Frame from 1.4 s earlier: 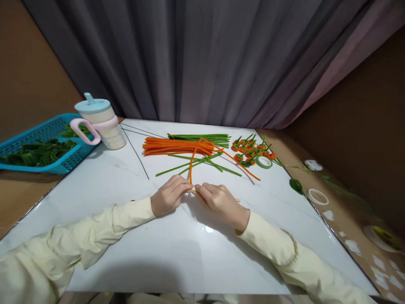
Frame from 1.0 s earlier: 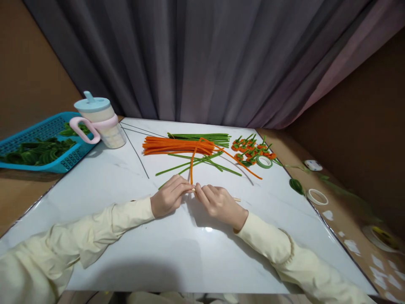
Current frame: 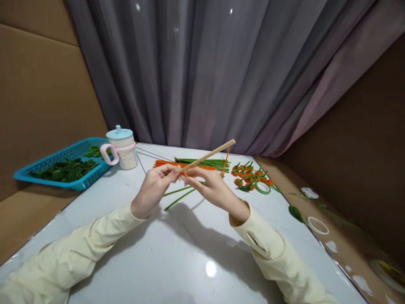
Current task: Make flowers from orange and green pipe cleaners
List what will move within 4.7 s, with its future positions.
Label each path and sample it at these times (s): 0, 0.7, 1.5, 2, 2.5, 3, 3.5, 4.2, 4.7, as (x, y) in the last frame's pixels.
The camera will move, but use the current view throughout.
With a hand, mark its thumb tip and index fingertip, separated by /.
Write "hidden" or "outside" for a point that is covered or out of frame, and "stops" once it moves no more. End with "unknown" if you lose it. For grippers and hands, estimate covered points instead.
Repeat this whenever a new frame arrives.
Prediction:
long orange pipe cleaner: (223, 171) (244, 259) (312, 256) (315, 260) (264, 212) (226, 211) (253, 216) (268, 227) (250, 200)
wooden stick: (208, 155) (207, 178) (204, 177) (203, 180) (206, 204) (212, 211) (205, 189) (186, 182) (187, 179)
left hand: (182, 167)/(181, 175) (181, 174)/(182, 180) (186, 175)/(185, 182) (189, 173)/(187, 175) (187, 178)/(185, 183) (190, 179)/(187, 183) (182, 168)/(181, 175) (181, 173)/(182, 179) (187, 171)/(184, 182)
right hand: (184, 178)/(182, 178) (189, 188)/(184, 197) (203, 185)/(190, 184) (204, 186)/(193, 187) (195, 180)/(199, 191) (187, 184)/(191, 195) (182, 176)/(183, 183) (190, 188)/(187, 195) (189, 182)/(195, 187)

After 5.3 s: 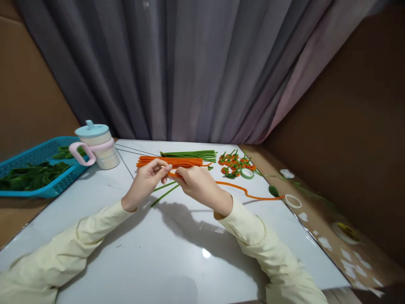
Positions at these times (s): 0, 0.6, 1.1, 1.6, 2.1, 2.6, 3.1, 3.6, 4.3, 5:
long orange pipe cleaner: (233, 186) (234, 187) (234, 184) (233, 185) (232, 185) (232, 185) (232, 185) (236, 188) (260, 207) (205, 203)
wooden stick: (173, 171) (169, 173) (172, 172) (171, 174) (173, 173) (173, 173) (173, 174) (172, 172) (197, 198) (196, 194)
left hand: (172, 166)/(170, 169) (169, 164)/(166, 170) (171, 165)/(169, 168) (169, 168)/(165, 173) (170, 167)/(167, 170) (171, 167)/(166, 169) (171, 168)/(165, 171) (172, 167)/(167, 170) (174, 172)/(169, 174) (168, 184)/(178, 179)
right hand: (173, 175)/(180, 179) (170, 180)/(180, 182) (173, 177)/(180, 182) (174, 179)/(180, 187) (175, 178)/(176, 186) (175, 179)/(174, 185) (174, 179)/(175, 186) (176, 179)/(180, 183) (173, 172)/(180, 183) (173, 188)/(174, 195)

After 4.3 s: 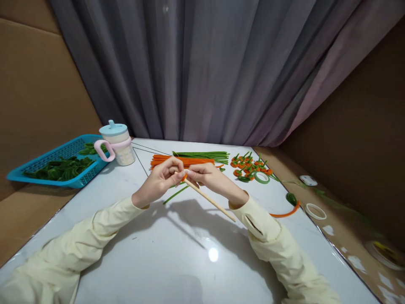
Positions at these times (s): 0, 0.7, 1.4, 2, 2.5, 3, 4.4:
long orange pipe cleaner: (278, 215) (218, 205) (208, 216) (253, 197) (267, 206) (214, 204) (187, 171)
wooden stick: (209, 199) (208, 195) (198, 172) (182, 173) (207, 188) (208, 184) (209, 196)
left hand: (187, 172)/(181, 174) (180, 183)/(191, 179) (171, 163)/(174, 168) (178, 168)/(174, 177) (183, 168)/(176, 179) (183, 166)/(188, 170) (180, 169)/(174, 179)
right hand: (185, 172)/(192, 183) (185, 187)/(186, 195) (174, 173)/(172, 185) (194, 182)/(186, 186) (187, 173)/(195, 183) (180, 178)/(184, 188) (197, 169)/(199, 179)

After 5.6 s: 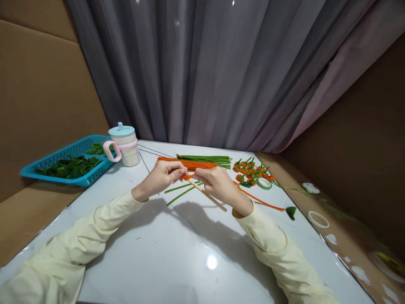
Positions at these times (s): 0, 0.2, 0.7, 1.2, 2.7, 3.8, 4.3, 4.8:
long orange pipe cleaner: (247, 193) (258, 203) (216, 224) (215, 215) (202, 215) (279, 236) (287, 238) (277, 226)
wooden stick: (206, 193) (211, 183) (207, 172) (184, 174) hidden (213, 215) (209, 209) (210, 208)
left hand: (187, 169)/(185, 179) (189, 165)/(184, 177) (182, 167)/(191, 168) (173, 172)/(184, 174) (185, 178)/(185, 181) (201, 199)/(200, 209) (201, 197)/(199, 206) (200, 196)/(198, 203)
right hand: (202, 179)/(201, 184) (193, 173)/(198, 183) (187, 173)/(188, 184) (183, 180)/(186, 187) (184, 181)/(188, 186) (208, 206)/(211, 218) (206, 203)/(209, 212) (203, 200)/(206, 209)

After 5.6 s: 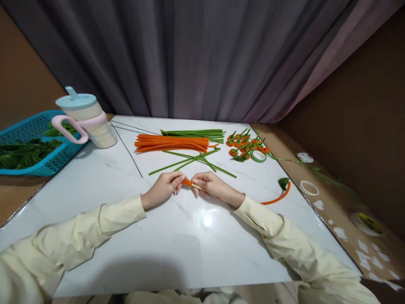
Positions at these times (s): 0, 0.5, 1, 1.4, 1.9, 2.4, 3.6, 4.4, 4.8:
long orange pipe cleaner: (270, 202) (272, 202) (230, 219) (231, 209) (206, 160) (281, 179) (271, 155) (273, 180) (250, 168)
wooden stick: (199, 188) (200, 189) (206, 209) (209, 201) (174, 164) (286, 206) hidden (291, 188) (269, 176)
left hand: (187, 177)/(186, 185) (187, 177)/(185, 186) (188, 182)/(184, 192) (190, 182)/(189, 190) (165, 161)/(168, 165) (257, 192)/(257, 201) (256, 154)/(271, 155) (268, 176)/(269, 181) (252, 164)/(246, 171)
right hand: (192, 181)/(193, 190) (193, 181)/(195, 191) (193, 191)/(195, 201) (196, 189)/(199, 197) (174, 160)/(176, 165) (266, 197)/(272, 207) (304, 161)/(280, 167) (277, 180)/(281, 189) (258, 169)/(263, 179)

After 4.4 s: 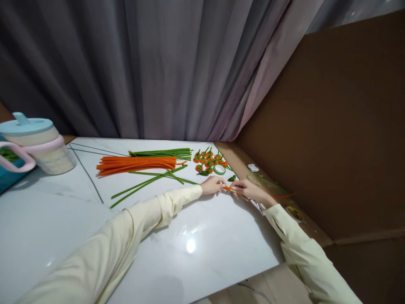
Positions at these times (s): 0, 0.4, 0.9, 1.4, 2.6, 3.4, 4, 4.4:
long orange pipe cleaner: (228, 189) (202, 181) (152, 195) (149, 177) (159, 179) (160, 192) (173, 203) (190, 201)
wooden stick: (240, 194) (215, 186) (183, 194) (172, 165) (177, 175) (172, 168) (174, 172) (167, 166)
left hand: (224, 186)/(226, 190) (202, 177)/(200, 184) (150, 191)/(150, 199) (146, 180)/(143, 181) (146, 181)/(162, 175) (142, 182)/(156, 176) (137, 183)/(158, 176) (137, 179)/(152, 171)
right hand: (229, 189)/(234, 195) (206, 181)/(212, 189) (157, 190)/(163, 203) (154, 177)/(148, 178) (165, 189)/(165, 195) (150, 176)/(148, 187) (149, 177)/(153, 193) (155, 177)/(159, 173)

